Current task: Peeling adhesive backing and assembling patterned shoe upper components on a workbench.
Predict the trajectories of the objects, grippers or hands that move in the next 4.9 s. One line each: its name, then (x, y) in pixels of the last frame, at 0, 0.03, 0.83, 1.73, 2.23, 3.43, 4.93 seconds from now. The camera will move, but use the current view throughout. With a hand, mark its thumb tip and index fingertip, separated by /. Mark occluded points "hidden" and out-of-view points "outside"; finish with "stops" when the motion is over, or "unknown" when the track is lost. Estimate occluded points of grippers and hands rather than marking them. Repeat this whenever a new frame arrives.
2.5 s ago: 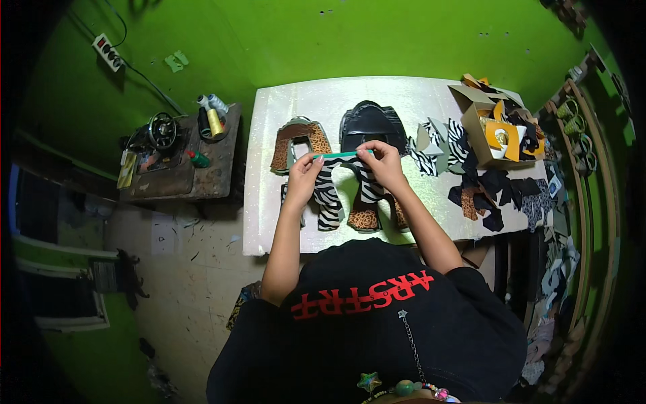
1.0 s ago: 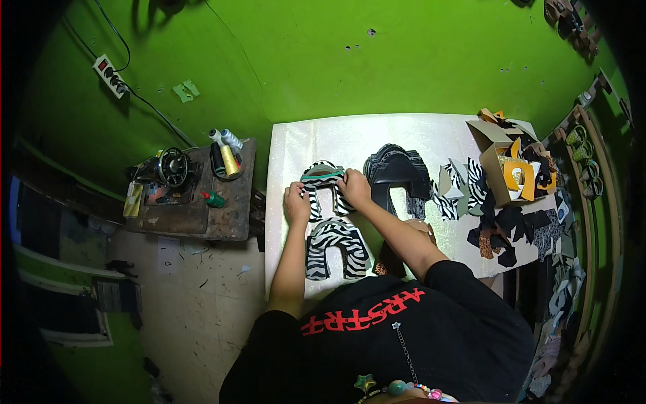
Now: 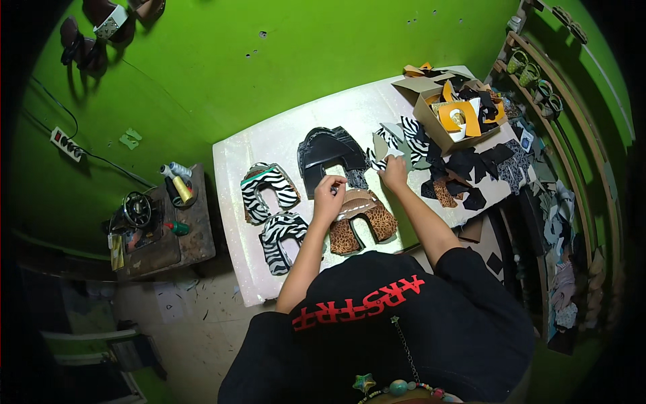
zebra-print half-moon piece with grey back: (382, 160) (381, 158) (364, 154) (300, 192) (259, 180) stops
left hand: (341, 185)/(343, 182) (344, 185)/(345, 183) (352, 181)/(352, 176) (298, 192)/(299, 195) (268, 193)/(268, 191) (257, 183)/(255, 185) (385, 172)/(383, 171)
right hand: (381, 171)/(388, 161) (381, 171)/(388, 161) (376, 164)/(377, 160) (308, 192)/(305, 176) (274, 169)/(271, 164) (313, 163)/(313, 158) (390, 162)/(389, 156)

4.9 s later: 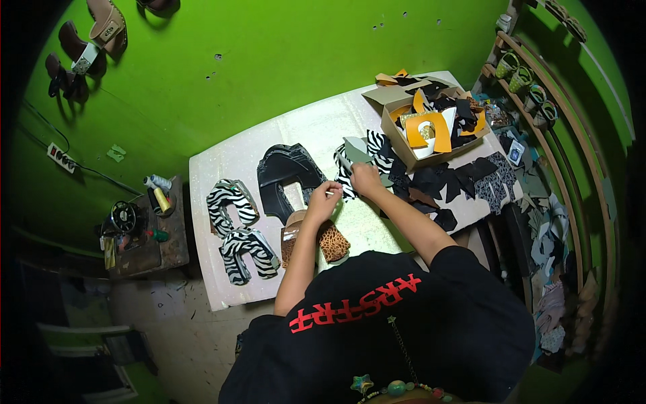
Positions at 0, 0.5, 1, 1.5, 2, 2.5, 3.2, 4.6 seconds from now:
curved zebra-print piece: (353, 155) (351, 146) (348, 142) (344, 145) (344, 136) (343, 144) stops
leopard-print U-shaped upper: (420, 198) (420, 198) (420, 198) (420, 198) (420, 198) (410, 206) (426, 206) (303, 234)
left hand: (341, 191)/(340, 189) (335, 167)/(330, 166) (326, 161)/(325, 161) (328, 146)/(327, 146) (336, 138)/(325, 138) (379, 186)/(377, 181) (419, 201)/(413, 199) (299, 240)/(281, 229)
right hand: (354, 178)/(354, 172) (351, 155)/(351, 155) (356, 147)/(355, 145) (361, 147)/(353, 145) (382, 148)/(380, 144) (420, 193)/(420, 191) (429, 192)/(418, 185) (322, 222)/(326, 204)

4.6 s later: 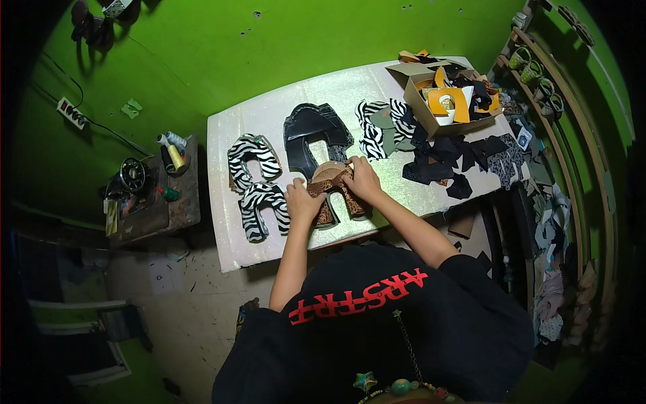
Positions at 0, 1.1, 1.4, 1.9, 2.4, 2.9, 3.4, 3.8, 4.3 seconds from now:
leopard-print U-shaped upper: (331, 186) (357, 186) stops
left hand: (322, 196)/(304, 185) (341, 195)/(322, 162) (351, 190)/(337, 148) (386, 160)/(377, 137) (386, 159)/(381, 136) (381, 114)/(370, 107) (363, 100)/(362, 98) (377, 112)/(362, 89) (359, 103)/(366, 98)
right hand: (346, 179)/(351, 162) (381, 131)/(385, 117) (387, 119)/(385, 113) (385, 118)/(385, 114) (389, 103)/(389, 101) (387, 91)/(389, 89) (378, 106)/(377, 92) (376, 114)/(374, 96) (386, 106)/(386, 91)

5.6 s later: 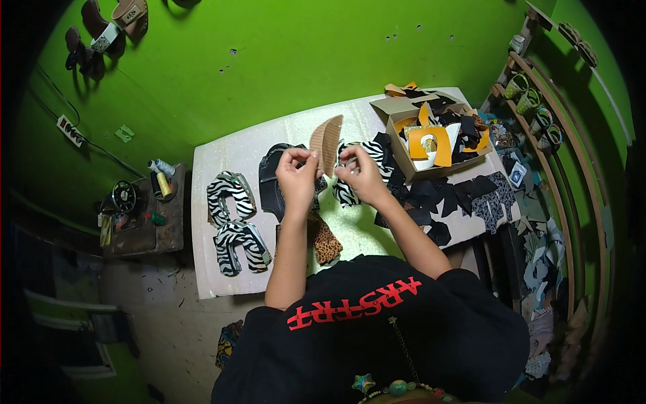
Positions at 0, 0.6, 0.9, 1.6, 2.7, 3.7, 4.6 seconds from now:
tan woven half-moon piece: (322, 142) (320, 144) (323, 144) (337, 156) (317, 158) (264, 186) (279, 219)
tan half-moon piece with white back: (335, 139) (346, 144) (348, 145) (351, 157) (374, 149) (358, 141) (357, 146)
left hand: (314, 154)/(307, 155) (312, 156)/(304, 163) (313, 155)/(306, 158) (326, 168)/(326, 168) (288, 168)/(291, 168) (260, 189)/(261, 189) (283, 222)/(282, 224)
right hand: (332, 173)/(342, 158) (339, 169)/(341, 177) (340, 167)/(338, 177) (343, 170)/(343, 177) (392, 153)/(388, 158) (349, 163)/(351, 145) (311, 210)/(316, 209)

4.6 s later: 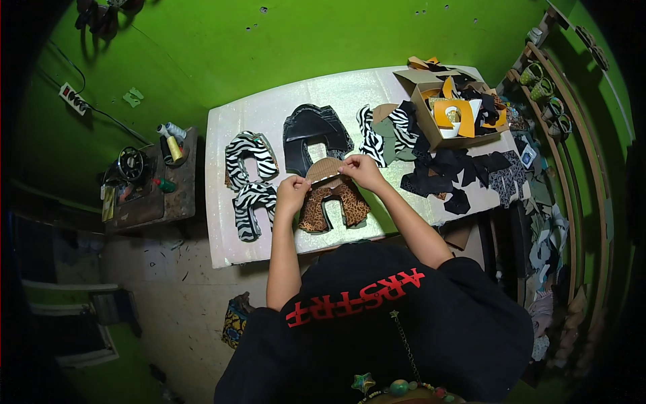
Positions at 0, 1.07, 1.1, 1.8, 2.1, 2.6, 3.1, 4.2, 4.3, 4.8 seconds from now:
tan woven half-moon piece: (324, 170) (327, 180) (328, 180) (336, 179) (336, 179) (330, 179) stops
black patterned U-shaped upper: (420, 180) (420, 180) (420, 180) (420, 180) (420, 180) (420, 180) (428, 172) (358, 169) (346, 174) (270, 190)
left hand: (309, 182)/(307, 185) (313, 194)/(306, 194) (313, 195)/(305, 193) (331, 193)/(328, 163) (333, 198)/(328, 161) (334, 206)/(322, 164) (370, 191)/(357, 156) (360, 168)/(355, 161) (342, 169)/(338, 167) (251, 193)/(249, 193)
right hand: (339, 171)/(343, 170) (345, 186)/(353, 183) (346, 186)/(353, 183) (337, 198)/(350, 167) (335, 202)/(350, 166) (379, 181)/(394, 163) (436, 167)/(434, 155) (371, 180)/(371, 171) (358, 185)/(358, 166) (295, 188)/(299, 180)

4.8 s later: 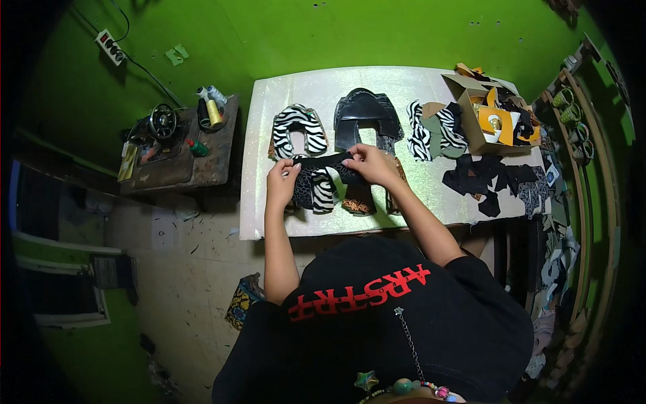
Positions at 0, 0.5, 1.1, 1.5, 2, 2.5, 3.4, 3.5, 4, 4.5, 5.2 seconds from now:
black patterned U-shaped upper: (323, 163) (302, 174) (350, 174) (376, 171) (373, 174) (387, 179) stops
zebra-print half-moon piece: (420, 146) (420, 146) (420, 146) (420, 146) (420, 146) (420, 146) (414, 142) (414, 141) (398, 149) (374, 170) (382, 165)
left hand: (298, 165)/(294, 165) (278, 180)/(275, 180) (325, 175)/(322, 173) (352, 172)/(348, 171) (351, 178)/(344, 175) (378, 180)/(388, 148) (380, 179)/(379, 146) (380, 177)/(379, 144) (382, 163)/(376, 154) (359, 181)/(354, 177) (372, 180)/(370, 150)
right hand: (345, 166)/(349, 159) (319, 175)/(326, 172) (371, 174)/(372, 169) (397, 175)/(398, 169) (398, 174)/(400, 168) (395, 186)/(404, 164) (413, 158)/(421, 144) (413, 155)/(420, 145) (395, 154)/(411, 129) (384, 173)/(390, 167) (384, 169)/(398, 156)

